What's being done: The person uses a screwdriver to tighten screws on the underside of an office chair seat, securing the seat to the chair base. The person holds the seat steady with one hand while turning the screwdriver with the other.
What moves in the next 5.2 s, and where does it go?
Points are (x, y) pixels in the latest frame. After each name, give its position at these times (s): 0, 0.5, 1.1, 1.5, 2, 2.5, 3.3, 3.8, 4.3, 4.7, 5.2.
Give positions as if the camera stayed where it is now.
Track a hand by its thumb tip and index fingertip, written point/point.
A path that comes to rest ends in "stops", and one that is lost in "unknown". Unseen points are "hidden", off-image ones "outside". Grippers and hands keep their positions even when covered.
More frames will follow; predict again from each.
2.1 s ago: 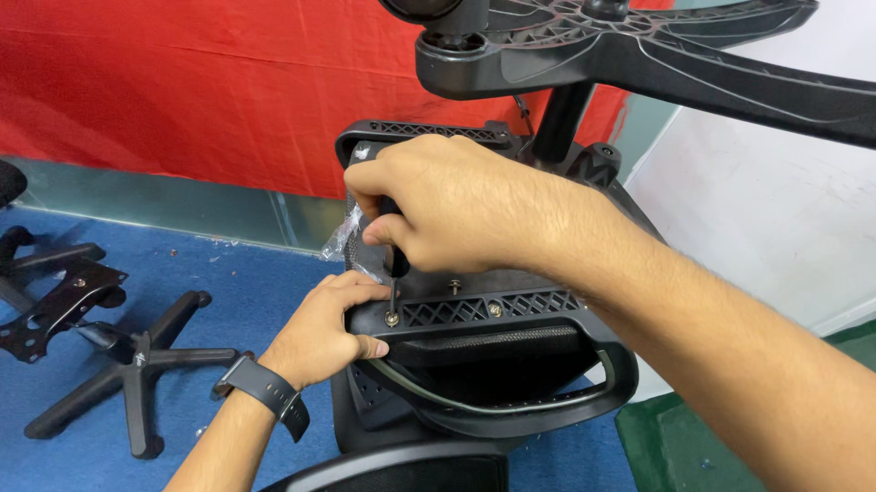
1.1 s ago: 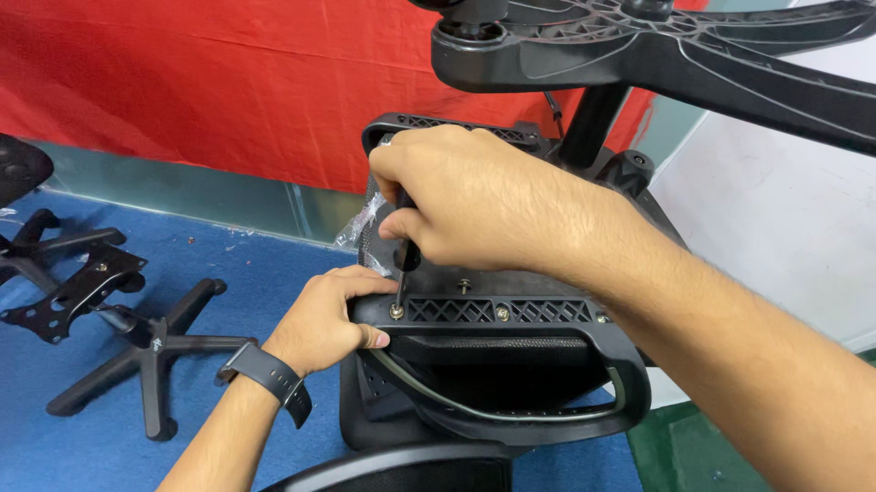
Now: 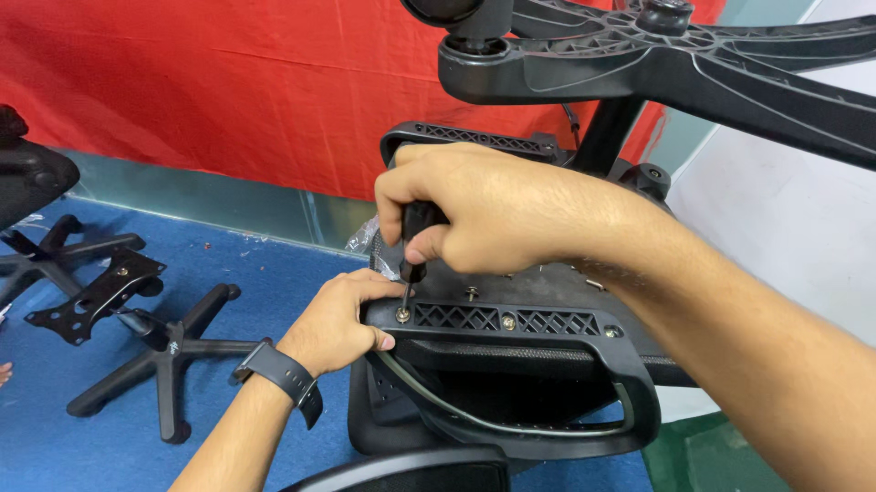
left hand: (389, 350)/(406, 294) (389, 349)/(406, 289) (384, 348)/(405, 290) (388, 351)/(405, 290) (387, 348)/(394, 304) (387, 345)/(393, 301) (387, 352)/(394, 307) stops
right hand: (413, 264)/(408, 240) (383, 212)/(430, 191) (383, 238)/(413, 188) (420, 247)/(400, 222) (387, 226)/(426, 196) (402, 250)/(347, 202) (396, 222)/(438, 190) (381, 241)/(397, 211) (406, 245)/(407, 207) (390, 223)/(429, 180) (404, 258)/(384, 227)

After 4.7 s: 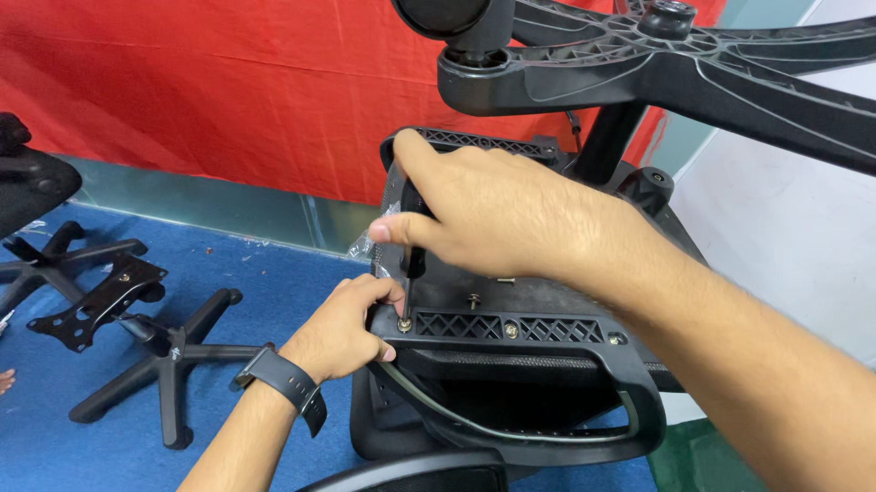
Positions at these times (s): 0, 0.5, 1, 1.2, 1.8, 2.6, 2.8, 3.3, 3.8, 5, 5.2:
black-handled screwdriver: (413, 258) (409, 267) (404, 272) (397, 274) (384, 279) (392, 272) (403, 272) (405, 265) (392, 263) (393, 231) (391, 230)
silver screw: (404, 325) (407, 327) (402, 326) (401, 326) (399, 329) (390, 330) (401, 327) (401, 322) (400, 306) (395, 301) (394, 300)
left hand: (391, 360)/(397, 316) (392, 361)/(397, 315) (393, 360)/(399, 315) (392, 360)/(399, 313) (397, 360)/(409, 314) (400, 361)/(417, 310) (400, 361)/(418, 307) (399, 354)/(414, 301) (389, 334)/(403, 290) (375, 320)/(391, 284) (373, 323)/(391, 277)
right hand: (390, 231)/(429, 187) (404, 269)/(384, 237) (375, 247)/(397, 218) (403, 281)/(383, 263) (389, 288)/(363, 265) (377, 275)/(366, 233) (382, 248)/(419, 211) (412, 269)/(397, 259) (364, 233)/(399, 206) (397, 217)/(376, 193) (358, 205)/(394, 154)

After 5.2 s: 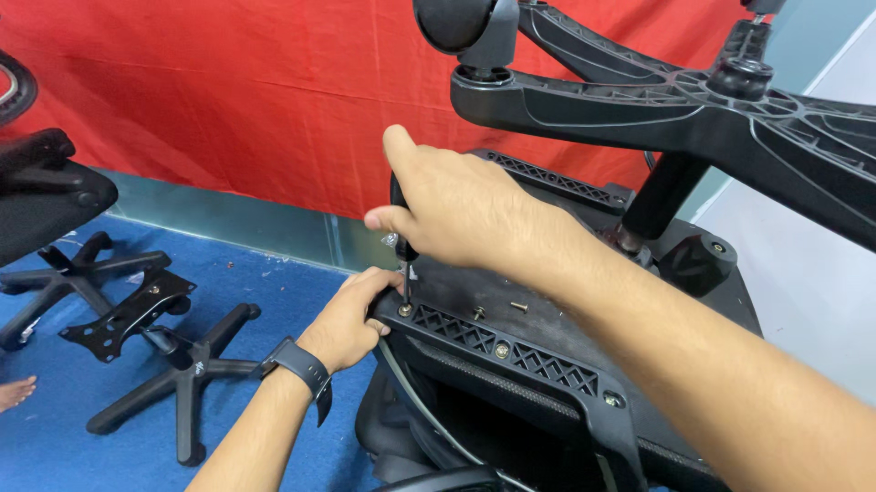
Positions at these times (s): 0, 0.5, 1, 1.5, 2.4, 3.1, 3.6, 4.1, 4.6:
black-handled screwdriver: (405, 243) (401, 243) (397, 245) (398, 252) (406, 260) (407, 255) (409, 247) (403, 251) (392, 257)
left hand: (384, 332)/(404, 288) (382, 330)/(403, 287) (382, 327)/(401, 290) (384, 332)/(399, 292) (388, 330)/(402, 293) (414, 315)/(399, 304) (419, 310)/(402, 297) (419, 307)/(400, 294) (407, 313)/(395, 301)
right hand: (376, 218)/(412, 172) (373, 216)/(395, 182) (368, 215)/(413, 164) (394, 248)/(371, 229) (378, 228)/(406, 194) (392, 243)/(394, 213) (387, 207)/(419, 181) (371, 210)/(418, 183) (364, 236)/(372, 182)

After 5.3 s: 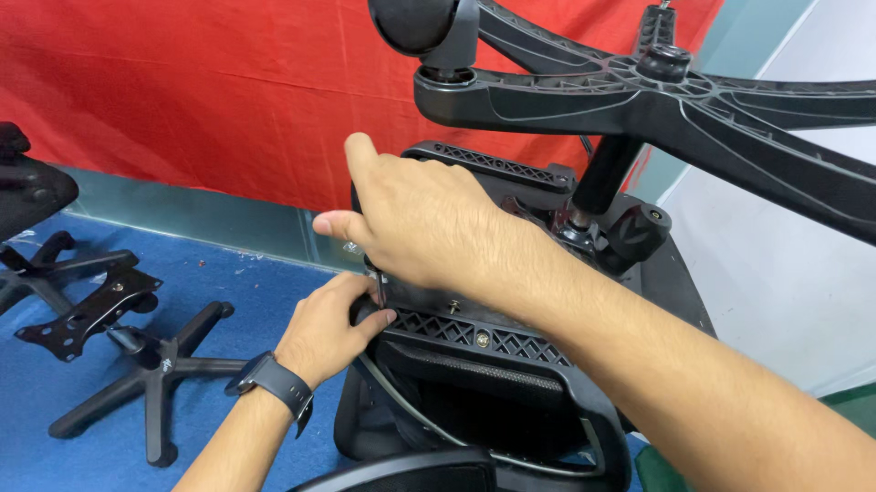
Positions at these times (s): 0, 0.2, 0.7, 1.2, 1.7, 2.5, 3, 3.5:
black-handled screwdriver: (372, 260) (368, 264) (390, 269) (394, 266) (410, 261) (415, 261) (403, 264) (419, 266)
left hand: (391, 318)/(374, 302) (397, 320)/(383, 302) (396, 327)/(393, 312) (399, 325)/(385, 316) (400, 328)/(391, 314) (385, 331)/(390, 310) (389, 333)/(390, 314) (390, 335)/(391, 317)
right hand: (340, 227)/(373, 194) (354, 258)/(345, 244) (363, 264)/(359, 247) (390, 285)/(380, 270) (394, 270)/(403, 213) (398, 232)/(432, 211) (408, 275)/(367, 239) (408, 263)/(397, 213)

